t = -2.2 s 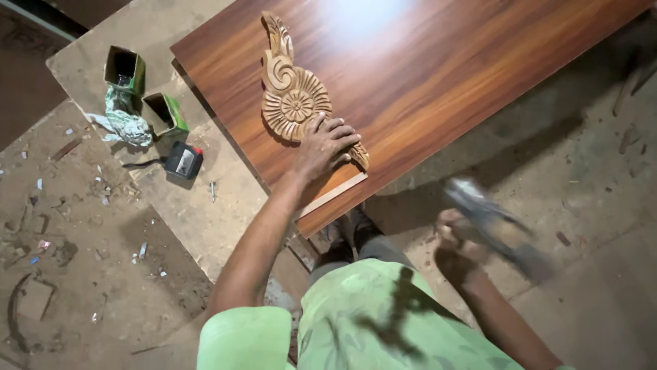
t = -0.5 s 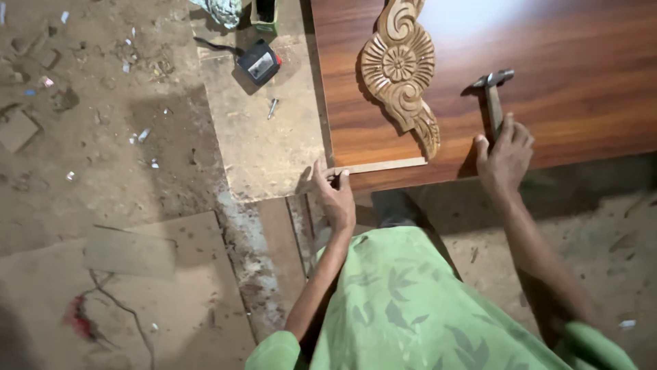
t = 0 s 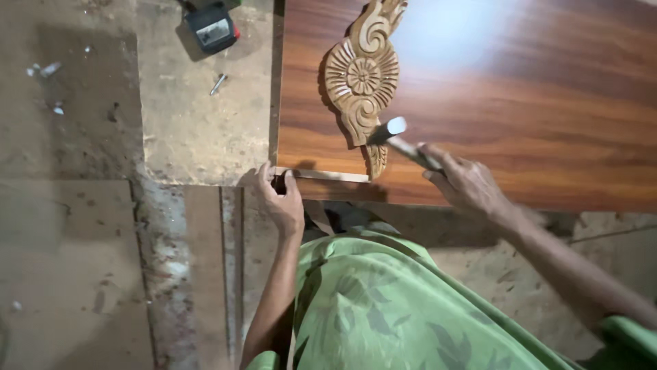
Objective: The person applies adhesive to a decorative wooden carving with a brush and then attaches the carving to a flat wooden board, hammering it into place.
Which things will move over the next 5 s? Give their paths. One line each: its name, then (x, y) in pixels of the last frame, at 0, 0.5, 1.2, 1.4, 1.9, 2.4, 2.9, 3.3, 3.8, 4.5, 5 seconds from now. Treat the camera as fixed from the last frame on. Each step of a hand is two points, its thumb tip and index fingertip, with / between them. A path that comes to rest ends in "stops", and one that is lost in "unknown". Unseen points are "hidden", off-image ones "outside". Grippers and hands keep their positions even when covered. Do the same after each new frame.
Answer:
hammer with long wooden handle: (447, 173) (460, 149) (448, 150) (443, 149) (456, 142) (460, 157) (463, 141) (461, 133) (473, 133) (468, 129) (468, 129)
thin pale wooden strip: (320, 175) (328, 167) (327, 164) (327, 164) (327, 165) (319, 168) (317, 171) (297, 133) outside outside outside
left hand: (289, 174)/(267, 164) (301, 163)/(279, 157) (301, 159)/(282, 150) (299, 159)/(281, 151) (296, 159)/(278, 153) (285, 166)/(265, 158) (277, 171)/(262, 167) (246, 128)/(228, 120) outside outside outside
right hand: (428, 176)/(426, 146) (429, 159)/(384, 152) (422, 157)/(367, 153) (416, 160)/(369, 154) (444, 132)/(441, 105) (440, 145)/(450, 120) (444, 133)/(453, 116) (441, 130)/(452, 114) (438, 114)/(458, 91) (386, 34)/(403, 9) (389, 34)/(404, 9)

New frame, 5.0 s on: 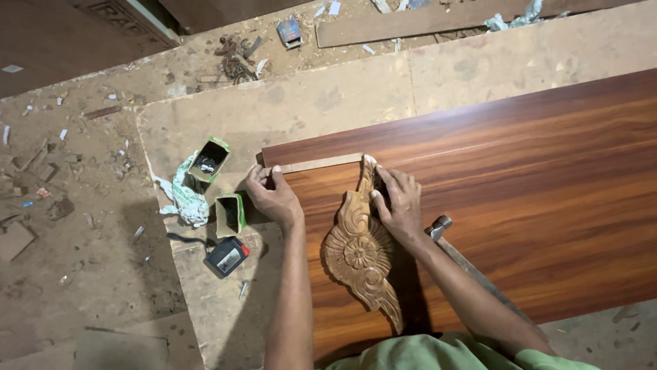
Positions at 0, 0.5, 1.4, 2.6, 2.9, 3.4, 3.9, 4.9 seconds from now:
hammer with long wooden handle: (480, 277) (480, 277) (480, 277) (480, 277) (480, 277) (483, 288) (435, 230) (435, 233)
left hand: (277, 169)/(258, 166) (278, 169)/(261, 166) (287, 163)/(246, 161) (364, 185)/(352, 172) (366, 202)/(357, 175) (367, 201)/(354, 178) stops
right hand: (374, 192)/(381, 167) (373, 193)/(380, 168) (372, 184)/(388, 158) (369, 183)/(381, 155) (367, 186)/(381, 160) (443, 260)/(459, 235) (429, 236)/(429, 205) (438, 239)/(436, 212)

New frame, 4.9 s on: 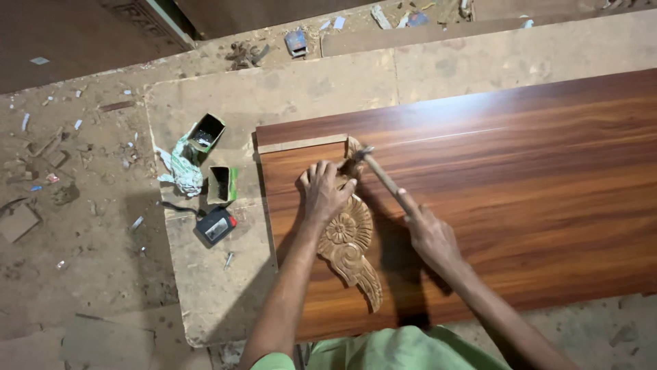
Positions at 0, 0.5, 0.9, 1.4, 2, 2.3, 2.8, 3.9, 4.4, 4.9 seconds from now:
hammer with long wooden handle: (413, 211) (431, 206) (449, 210) stops
thin pale wooden strip: (303, 144) (303, 144) (307, 143) (304, 143) (305, 144) (305, 143) (293, 155) (329, 316) (328, 314) (332, 311)
left hand: (353, 184)/(340, 165) (333, 171)/(313, 157) (275, 149)/(257, 144) (274, 149)/(260, 143) (272, 150)/(255, 145) (275, 148)/(259, 142) (267, 160)/(251, 155) (292, 317)/(283, 313) (297, 309)/(278, 306) (300, 311)/(274, 308)
right hand: (417, 220)/(415, 193) (427, 220)/(431, 193) (373, 189)/(372, 167) (306, 172)/(308, 140) (305, 170)/(304, 140) (309, 168)/(306, 140) (329, 166)/(315, 156) (337, 327)/(321, 314) (338, 324)/(322, 312) (386, 276)/(388, 272)

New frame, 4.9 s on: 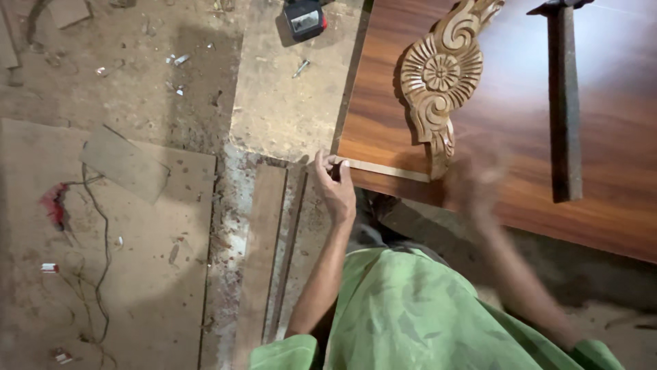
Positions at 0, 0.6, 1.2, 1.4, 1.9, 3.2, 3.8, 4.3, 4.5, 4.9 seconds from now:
hammer with long wooden handle: (564, 98) (557, 131) (560, 159) (557, 158) (551, 163) (528, 176) (558, 161) (551, 164) (543, 169) (549, 187)
left hand: (345, 164)/(321, 150) (346, 161)/(329, 152) (357, 154)/(340, 146) (359, 151)/(341, 144) (357, 153)/(341, 145) (358, 152)/(333, 145) stops
right hand: (461, 151)/(464, 149) (546, 159)/(562, 140) (510, 166)/(460, 154) (501, 169)/(455, 154) (497, 172)/(448, 153) (488, 171)/(467, 143) (497, 171)/(452, 153) (496, 170)/(448, 155) (487, 173)/(444, 160) (504, 177)/(479, 155)

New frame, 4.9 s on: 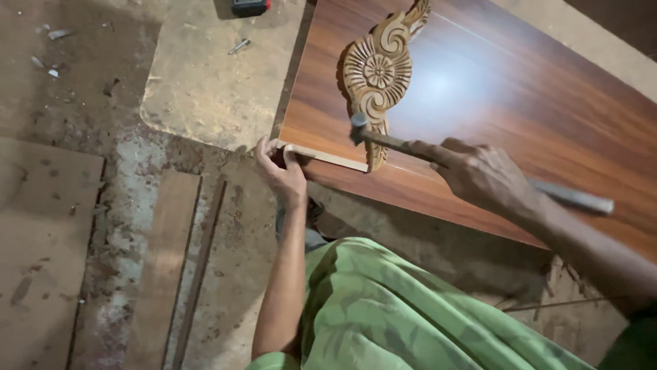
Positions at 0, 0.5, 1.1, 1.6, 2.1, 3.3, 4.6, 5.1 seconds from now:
hammer with long wooden handle: (474, 169) (459, 183) (435, 150) (456, 149) (484, 138) (457, 179) (459, 152) (459, 152)
thin pale wooden strip: (323, 156) (323, 157) (328, 158) (333, 162) (330, 156) (328, 156) outside outside
left hand: (289, 148)/(267, 138) (292, 148)/(255, 133) (302, 151)/(264, 141) (301, 155)/(283, 153) (303, 149)/(285, 143) (297, 149)/(283, 146) outside outside
right hand: (435, 164)/(414, 144) (444, 167)/(450, 150) (427, 155)/(432, 129) (438, 158)/(415, 136) (444, 158)/(399, 143) (439, 162)/(451, 147) outside outside

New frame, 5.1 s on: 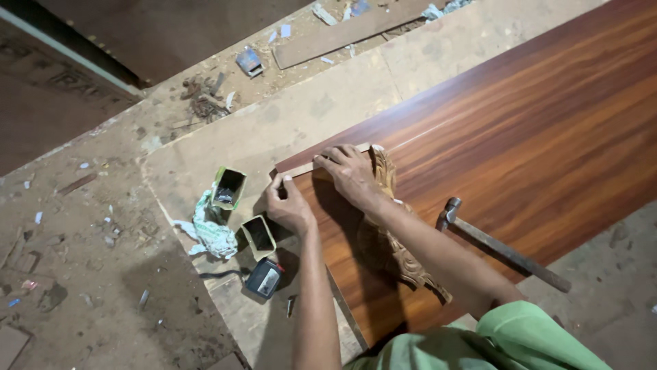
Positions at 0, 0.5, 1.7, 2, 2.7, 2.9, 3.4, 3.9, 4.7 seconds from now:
hammer with long wooden handle: (504, 250) (504, 250) (446, 207) (451, 196) (442, 203) (463, 207) (469, 204) (450, 198) (450, 198)
thin pale wooden strip: (324, 162) (327, 157) (317, 161) (318, 161) (318, 160) (319, 158) (320, 153) (480, 251) (443, 315)
carved wooden floral ornament: (390, 231) (390, 231) (390, 231) (390, 231) (390, 231) (390, 231) (390, 231) (390, 231) (375, 232)
left hand: (285, 177)/(281, 176) (293, 172)/(281, 171) (287, 174)/(279, 179) (286, 175)/(277, 178) (285, 174)/(278, 178) (286, 173)/(278, 178) (293, 174)/(284, 167) (428, 252)/(428, 243) (350, 236)/(345, 218)
right hand: (327, 167)/(314, 153) (330, 162)/(318, 150) (427, 170)/(419, 149) (437, 162)/(432, 141) (431, 169)/(424, 147) (453, 173)/(455, 150) (470, 201)/(476, 177) (467, 261)/(468, 238) (455, 330)/(448, 321)

